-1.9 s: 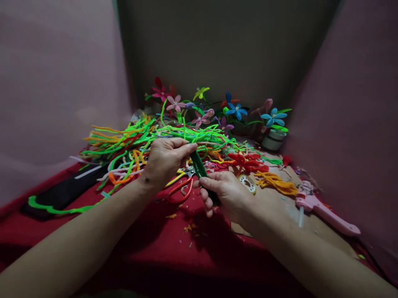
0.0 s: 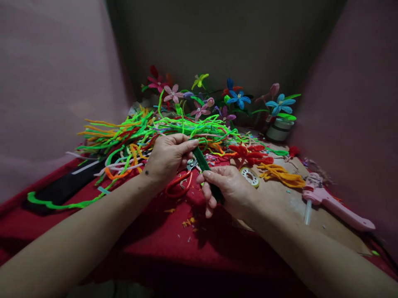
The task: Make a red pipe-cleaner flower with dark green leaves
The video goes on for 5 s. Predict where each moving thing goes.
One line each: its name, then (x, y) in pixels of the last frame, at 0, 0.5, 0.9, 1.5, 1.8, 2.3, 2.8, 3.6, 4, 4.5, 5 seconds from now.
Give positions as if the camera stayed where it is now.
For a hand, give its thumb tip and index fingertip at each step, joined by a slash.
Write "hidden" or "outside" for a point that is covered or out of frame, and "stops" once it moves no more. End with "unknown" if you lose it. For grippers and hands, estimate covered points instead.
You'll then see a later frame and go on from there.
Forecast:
folded dark green pipe-cleaner leaf: (205, 169) (208, 166) (203, 160) (206, 169) (207, 177) (214, 170) (212, 175) (219, 175) (223, 175) (214, 160) (212, 164)
left hand: (201, 142)/(194, 149) (214, 158)/(202, 166) (207, 151)/(196, 160) (209, 170)/(213, 170) (209, 173)/(210, 179) (206, 167)/(204, 174) (206, 168)/(206, 173) (208, 168)/(206, 176) (214, 170)/(212, 177) (207, 160)/(206, 167) (209, 163)/(205, 170)
right hand: (200, 172)/(198, 183) (204, 170)/(203, 177) (207, 172)/(203, 179) (207, 179)/(205, 187) (207, 182)/(209, 194) (220, 154)/(215, 165) (214, 173)/(214, 175) (216, 173)/(213, 180) (216, 170)/(219, 173) (210, 167)/(215, 168) (216, 158)/(214, 173)

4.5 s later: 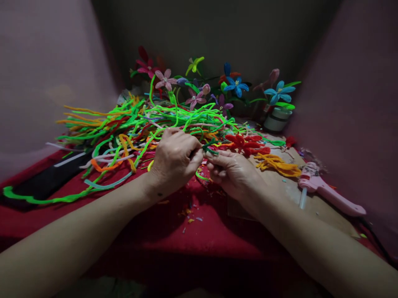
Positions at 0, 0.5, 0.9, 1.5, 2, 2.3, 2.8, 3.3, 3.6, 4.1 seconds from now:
folded dark green pipe-cleaner leaf: (209, 150) (208, 154) (205, 147) (201, 133) (192, 137) (196, 143) (196, 151) (200, 142) (209, 147) (219, 149)
left hand: (202, 149)/(201, 157) (204, 153)/(200, 160) (204, 157)/(200, 162) (198, 136)/(196, 129) (213, 153)/(210, 155) (205, 142)/(195, 150) (191, 128)/(189, 132) (210, 153)/(198, 161) (217, 153)/(206, 160) (225, 155)/(214, 158)
right hand: (204, 157)/(211, 158) (211, 147)/(209, 164) (204, 162)/(204, 157) (213, 149)/(211, 157) (204, 158)/(203, 168) (202, 163)/(204, 174) (204, 170)/(208, 178) (207, 157)/(208, 172) (270, 110)/(259, 121) (313, 94)/(320, 107)

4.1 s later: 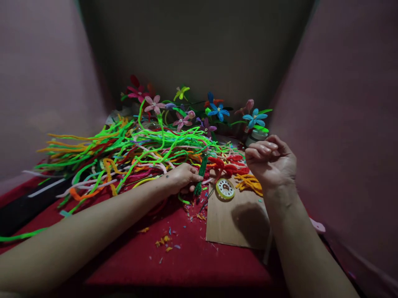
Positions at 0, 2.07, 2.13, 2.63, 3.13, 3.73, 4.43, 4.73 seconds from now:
pair of long dark green pipe cleaners: hidden hidden hidden hidden hidden (134, 139) (185, 165) (180, 167)
left hand: (207, 178)/(196, 182) (69, 151)/(82, 145) (71, 150)/(82, 145) (70, 145)/(88, 143) (86, 147)/(98, 145) (98, 150)/(108, 149) (185, 152)/(180, 156) (178, 152)/(176, 154)
right hand: (268, 135)/(273, 147) (90, 212)/(102, 229) (90, 213)/(100, 228) (83, 157)/(76, 154) (86, 144)/(86, 148) (138, 148)/(132, 149) (188, 179)/(185, 184) (187, 191)/(184, 188)

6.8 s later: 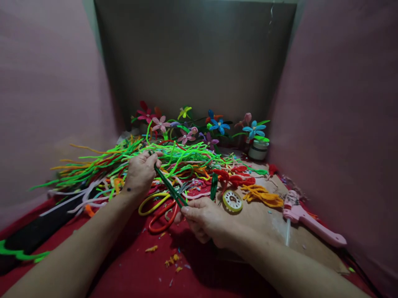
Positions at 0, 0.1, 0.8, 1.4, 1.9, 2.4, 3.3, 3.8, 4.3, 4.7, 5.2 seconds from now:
pair of long dark green pipe cleaners: (168, 184) (168, 184) (167, 185) (167, 191) (190, 176) (193, 176) (176, 174) (173, 172) (171, 170) stops
left hand: (160, 156)/(164, 156) (160, 156)/(165, 157) (162, 158)/(163, 161) (159, 159)/(162, 161) (139, 152)/(142, 149) (196, 182)/(188, 191) (175, 167)/(176, 169) (174, 166)/(173, 168) (171, 163)/(172, 166) (175, 165)/(175, 167) (176, 162)/(175, 168)
right hand: (181, 209)/(179, 221) (181, 209)/(178, 222) (181, 211)/(177, 224) (180, 212)/(179, 227) (191, 196)/(188, 206) (191, 191)/(191, 201) (190, 200)/(187, 209) (185, 205)/(189, 216) (192, 197)/(181, 204) (186, 209)/(186, 212) (190, 207)/(193, 215)

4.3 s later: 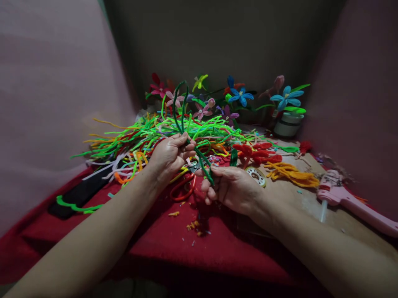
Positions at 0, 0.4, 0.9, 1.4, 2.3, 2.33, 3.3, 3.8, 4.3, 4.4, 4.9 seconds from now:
pair of long dark green pipe cleaners: (188, 141) (190, 139) (190, 138) (191, 139) (194, 140) (194, 141) (205, 155) (214, 168) stops
left hand: (187, 135)/(188, 137) (191, 137)/(191, 138) (192, 133)/(192, 138) (195, 135)/(194, 140) (201, 139)/(199, 143) (202, 140)/(198, 144) (207, 146)/(205, 149) (218, 159)/(211, 162) (214, 155)/(203, 151) (215, 155)/(205, 152) (215, 155)/(206, 152)
right hand: (210, 169)/(200, 174) (204, 179)/(205, 183) (208, 179)/(212, 186) (210, 171)/(203, 171) (205, 175)/(206, 183) (205, 175)/(206, 183) (210, 165)/(203, 172) (212, 167)/(208, 171) (211, 170)/(208, 172) (213, 170)/(209, 170) (212, 164)/(207, 169)

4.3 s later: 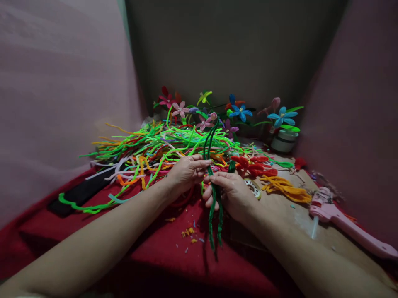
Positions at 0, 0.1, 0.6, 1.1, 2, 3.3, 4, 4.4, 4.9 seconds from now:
pair of long dark green pipe cleaners: (211, 178) (212, 178) (213, 177) (207, 179) (204, 183) (196, 170) (211, 180) (214, 179) (211, 173)
left hand: (213, 164)/(203, 160) (214, 165)/(205, 161) (214, 165)/(206, 162) (201, 150)/(192, 153) (182, 133)/(187, 135) (184, 144)/(184, 145) (214, 165)/(209, 168) (214, 170)/(208, 169) (207, 167)/(211, 164)
right hand: (210, 179)/(207, 180) (211, 179)/(207, 179) (211, 174)/(206, 178) (205, 180)/(206, 186) (204, 185)/(204, 190) (203, 190)/(197, 184) (210, 175)/(208, 176) (212, 173)/(212, 176) (215, 171)/(216, 171)

